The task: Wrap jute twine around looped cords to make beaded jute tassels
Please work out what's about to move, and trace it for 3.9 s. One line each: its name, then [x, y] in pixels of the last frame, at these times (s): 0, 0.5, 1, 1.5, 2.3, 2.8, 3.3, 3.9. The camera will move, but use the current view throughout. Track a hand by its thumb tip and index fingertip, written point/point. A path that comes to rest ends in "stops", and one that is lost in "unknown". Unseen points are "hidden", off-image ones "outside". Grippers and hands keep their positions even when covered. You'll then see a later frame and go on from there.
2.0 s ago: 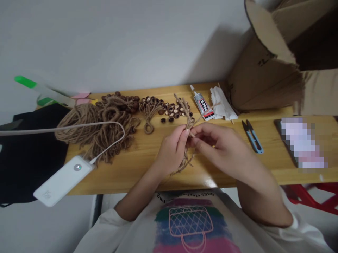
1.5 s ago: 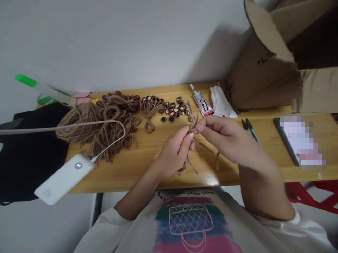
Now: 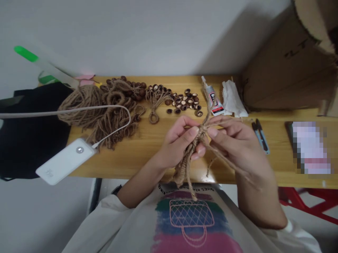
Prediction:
looped jute cord tassel: [193, 146] [187, 140] [198, 126] [200, 121] [201, 134] [201, 130] [198, 133] [200, 131]
left hand: [201, 127]/[195, 130] [200, 123]/[205, 104] [197, 120]/[196, 111] [199, 123]/[200, 118] [210, 123]/[212, 134] [213, 122]/[207, 115] [207, 113]/[202, 116] [204, 114]/[200, 113]
right hand: [207, 130]/[207, 131] [202, 125]/[198, 130] [205, 116]/[203, 122] [207, 113]/[204, 120] [221, 114]/[215, 120] [208, 117]/[210, 126] [198, 123]/[202, 130] [203, 118]/[206, 125]

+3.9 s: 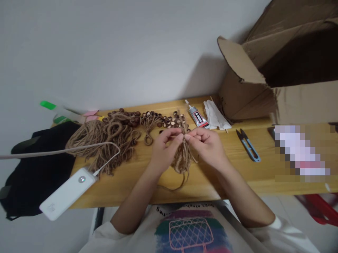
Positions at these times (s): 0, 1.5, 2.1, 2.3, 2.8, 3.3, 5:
looped jute cord tassel: [183, 149] [186, 150] [178, 173] [177, 176] [179, 174] [174, 185] [169, 141]
left hand: [184, 134]/[181, 133] [188, 149]/[188, 132] [176, 186]/[179, 180] [182, 203]/[183, 188] [195, 202]/[184, 186] [176, 218]/[179, 198] [181, 152]/[176, 152]
right hand: [181, 138]/[187, 143] [190, 144]/[194, 148] [182, 201]/[175, 192] [184, 206]/[178, 197] [185, 208]/[180, 197] [183, 217]/[177, 208] [182, 147]/[183, 148]

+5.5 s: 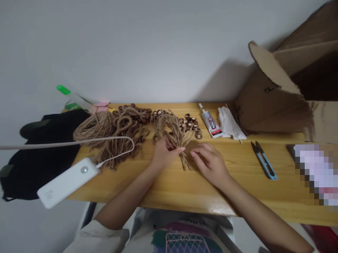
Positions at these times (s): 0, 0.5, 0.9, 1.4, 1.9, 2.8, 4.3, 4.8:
looped jute cord tassel: [174, 135] [195, 163] [202, 158] [197, 154] [190, 153] [179, 150] [227, 158] [221, 164]
left hand: [184, 147]/[180, 145] [193, 162]/[199, 158] [211, 182]/[207, 166] [210, 177]/[203, 162] [207, 177]/[197, 161] [192, 170]/[184, 161] [185, 155]/[186, 150] [223, 186]/[213, 167]
right hand: [193, 153]/[190, 154] [196, 147]/[185, 151] [202, 150]/[188, 146] [209, 170]/[204, 161] [212, 167]/[210, 167] [215, 184]/[201, 177] [221, 169]/[243, 178] [213, 174]/[234, 186]

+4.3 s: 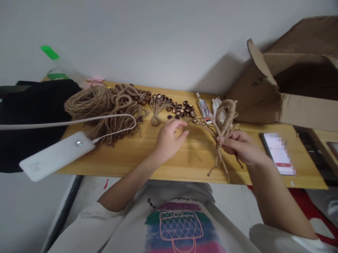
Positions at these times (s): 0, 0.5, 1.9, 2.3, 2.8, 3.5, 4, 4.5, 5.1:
looped jute cord tassel: [222, 132] [219, 134] [227, 136] [238, 141] [245, 141] [204, 142] [202, 160] [193, 147] [193, 144]
left hand: [185, 132]/[187, 128] [218, 150]/[211, 138] [209, 144]/[212, 136] [200, 127]/[198, 130] [182, 125]/[179, 129] [205, 143]/[195, 109] [197, 161]/[210, 151] [187, 149]/[196, 145] [187, 148]/[193, 140]
right hand: [218, 139]/[231, 149] [213, 140]/[225, 152] [219, 148]/[231, 154] [237, 154]/[250, 159] [237, 149]/[254, 155] [206, 158]/[224, 160] [208, 169]/[213, 167] [204, 143]/[204, 144] [217, 138]/[214, 145]

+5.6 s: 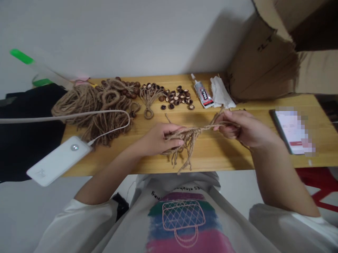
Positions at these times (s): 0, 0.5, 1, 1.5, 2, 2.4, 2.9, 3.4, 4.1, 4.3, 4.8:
looped jute cord tassel: [189, 134] [187, 120] [203, 89] [220, 77] [211, 96] [210, 103] [197, 97] outside [244, 41] [238, 48] [223, 80]
left hand: [183, 142]/[189, 131] [182, 125]/[190, 114] [182, 90]/[202, 80] [191, 98]/[215, 70] [183, 118]/[203, 93] [185, 119]/[204, 101] [173, 104]/[196, 88] unknown

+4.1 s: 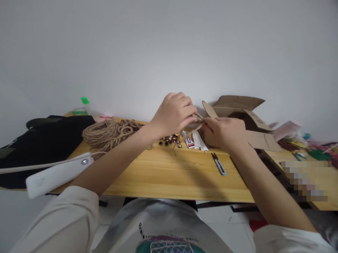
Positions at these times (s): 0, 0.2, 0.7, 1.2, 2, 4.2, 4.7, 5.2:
looped jute cord tassel: [196, 121] [195, 122] [192, 130] [191, 126] [191, 139] [181, 146] [179, 141] [180, 148]
left hand: [194, 118]/[193, 116] [195, 122]/[192, 119] [189, 129]/[190, 128] [186, 124]/[186, 123] [187, 141]/[186, 139] [176, 144]/[176, 142] [174, 145]/[173, 144] [178, 144]/[180, 142]
right hand: [203, 124]/[208, 128] [202, 125]/[207, 130] [199, 132]/[203, 133] [193, 147]/[192, 143] [206, 127]/[203, 134] [183, 152]/[187, 158] [185, 142]/[179, 136] [181, 148]/[183, 157]

